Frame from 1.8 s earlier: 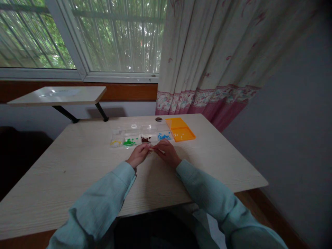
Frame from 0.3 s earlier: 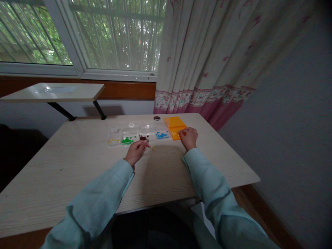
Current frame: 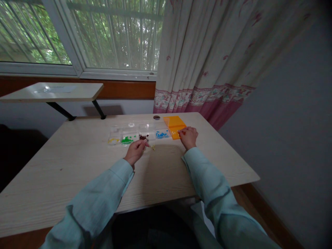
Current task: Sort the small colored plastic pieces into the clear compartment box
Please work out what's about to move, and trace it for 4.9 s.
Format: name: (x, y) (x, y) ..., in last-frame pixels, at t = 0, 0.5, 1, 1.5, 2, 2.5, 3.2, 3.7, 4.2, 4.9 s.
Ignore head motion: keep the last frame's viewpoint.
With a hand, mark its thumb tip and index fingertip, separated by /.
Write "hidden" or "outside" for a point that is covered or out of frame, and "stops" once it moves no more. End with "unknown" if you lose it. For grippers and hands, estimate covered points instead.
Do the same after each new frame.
thin pale pick-up stick: (182, 132) (183, 130) (183, 129) (183, 129) (162, 141) (154, 146) (154, 145) (162, 140) (180, 131) (181, 129)
left hand: (147, 141)/(148, 146) (146, 142)/(146, 144) (149, 151)/(148, 148) (148, 149)/(147, 149) (146, 141)/(146, 145) (147, 141)/(148, 144) (147, 141)/(147, 145) (147, 141)/(146, 146) stops
right hand: (181, 131)/(181, 132) (182, 129)/(181, 130) (182, 129)/(181, 130) (181, 128)/(180, 130) (157, 140)/(155, 138) (150, 145)/(149, 143) (150, 146)/(149, 145) (157, 138)/(157, 138) (179, 131)/(179, 132) (182, 129)/(181, 130)

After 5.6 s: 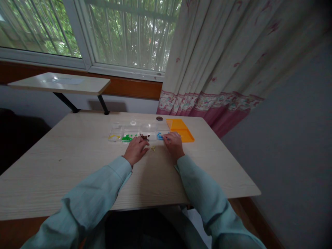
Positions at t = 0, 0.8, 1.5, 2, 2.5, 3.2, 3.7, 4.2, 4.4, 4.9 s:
thin pale pick-up stick: (167, 138) (166, 138) (156, 147) (155, 147) (155, 147) (185, 135) (184, 136) (179, 134) (159, 143) (152, 148)
left hand: (148, 149)/(149, 145) (147, 147)/(145, 148) (148, 140)/(148, 143) (148, 141)/(147, 145) (149, 142)/(146, 148) (141, 135)/(140, 143) (141, 135)/(140, 143) (142, 135)/(140, 143) (143, 136)/(141, 143) (145, 138)/(144, 145)
right hand: (164, 137)/(163, 138) (162, 137)/(161, 138) (151, 146)/(148, 141) (150, 146)/(149, 145) (150, 146)/(147, 146) (184, 135)/(184, 136) (183, 136)/(183, 137) (176, 131)/(174, 132) (156, 141)/(154, 140) (147, 146)/(145, 144)

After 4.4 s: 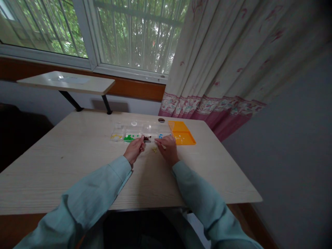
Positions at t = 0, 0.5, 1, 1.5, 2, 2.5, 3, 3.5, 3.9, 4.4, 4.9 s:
thin pale pick-up stick: (161, 145) (153, 149) (154, 149) (183, 138) (182, 138) (176, 137) (175, 138) (170, 139) (161, 146) (157, 147) (160, 146)
left hand: (145, 136)/(142, 144) (147, 139)/(146, 146) (147, 139)/(145, 148) (146, 138)/(145, 147) (149, 141)/(148, 147) (152, 152)/(154, 146) (151, 151)/(152, 148) (150, 151)/(149, 150) (150, 144)/(149, 146) stops
right hand: (157, 142)/(155, 141) (149, 146)/(147, 144) (150, 145)/(149, 145) (181, 137)/(180, 138) (181, 139)/(181, 141) (174, 135)/(173, 136) (172, 136)/(171, 137) (167, 138)/(166, 139) (156, 145)/(154, 144) (153, 147)/(151, 146) (156, 144)/(155, 144)

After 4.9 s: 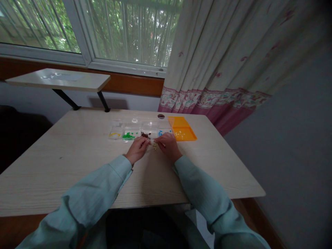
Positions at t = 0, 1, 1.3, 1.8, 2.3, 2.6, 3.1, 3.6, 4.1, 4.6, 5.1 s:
thin pale pick-up stick: (160, 142) (183, 135) (184, 135) (179, 132) (171, 134) (171, 135) (170, 135) (168, 136) (155, 145) (155, 146) (168, 135)
left hand: (149, 141)/(149, 145) (150, 142)/(149, 145) (150, 142)/(149, 145) (152, 148)/(154, 144) (153, 150)/(154, 148) (151, 150)/(151, 150) (148, 149)/(146, 147) (149, 146)/(147, 147) (150, 140)/(147, 140) (151, 142)/(149, 141) (150, 143)/(149, 141)
right hand: (156, 141)/(154, 141) (183, 136)/(182, 136) (182, 135)/(182, 137) (177, 131)/(176, 132) (168, 134)/(167, 135) (168, 135)/(167, 136) (167, 135)/(166, 136) (165, 136)/(164, 137) (151, 146)/(149, 143) (150, 146)/(150, 146) (166, 134)/(165, 134)

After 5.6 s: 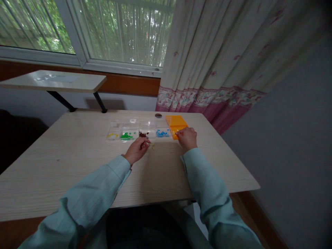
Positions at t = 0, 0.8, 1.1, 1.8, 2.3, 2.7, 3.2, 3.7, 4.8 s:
thin pale pick-up stick: (179, 132) (180, 131) (179, 131) (161, 139) (156, 144) (157, 144) (183, 130) (183, 133) (178, 130)
left hand: (148, 145)/(150, 143) (151, 151)/(154, 148) (150, 151)/(150, 150) (148, 145)/(148, 146) (147, 143)/(147, 146) (147, 142)/(148, 146) (148, 143)/(147, 147) (148, 143)/(147, 147) (149, 149)/(151, 146)
right hand: (178, 133)/(178, 134) (178, 132)/(177, 132) (178, 131)/(177, 131) (157, 138)/(155, 137) (151, 145)/(149, 144) (152, 143)/(151, 144) (181, 130)/(181, 131) (181, 133)/(180, 134) (174, 130)/(173, 131)

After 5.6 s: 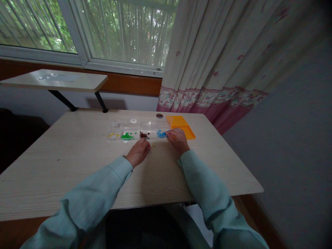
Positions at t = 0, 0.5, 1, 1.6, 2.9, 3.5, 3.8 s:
thin pale pick-up stick: (170, 134) (156, 145) (156, 146) (178, 131) (178, 133) (176, 133) (169, 135)
left hand: (150, 147)/(149, 149) (147, 139)/(147, 142) (148, 140)/(147, 145) (148, 140)/(148, 144) (151, 150)/(154, 143) (151, 150)/(151, 150) (150, 145)/(149, 146)
right hand: (166, 134)/(165, 134) (151, 144)/(149, 141) (151, 144)/(149, 143) (176, 129)/(175, 130) (175, 131)/(173, 132) (173, 132)/(172, 132) (165, 136)/(163, 135)

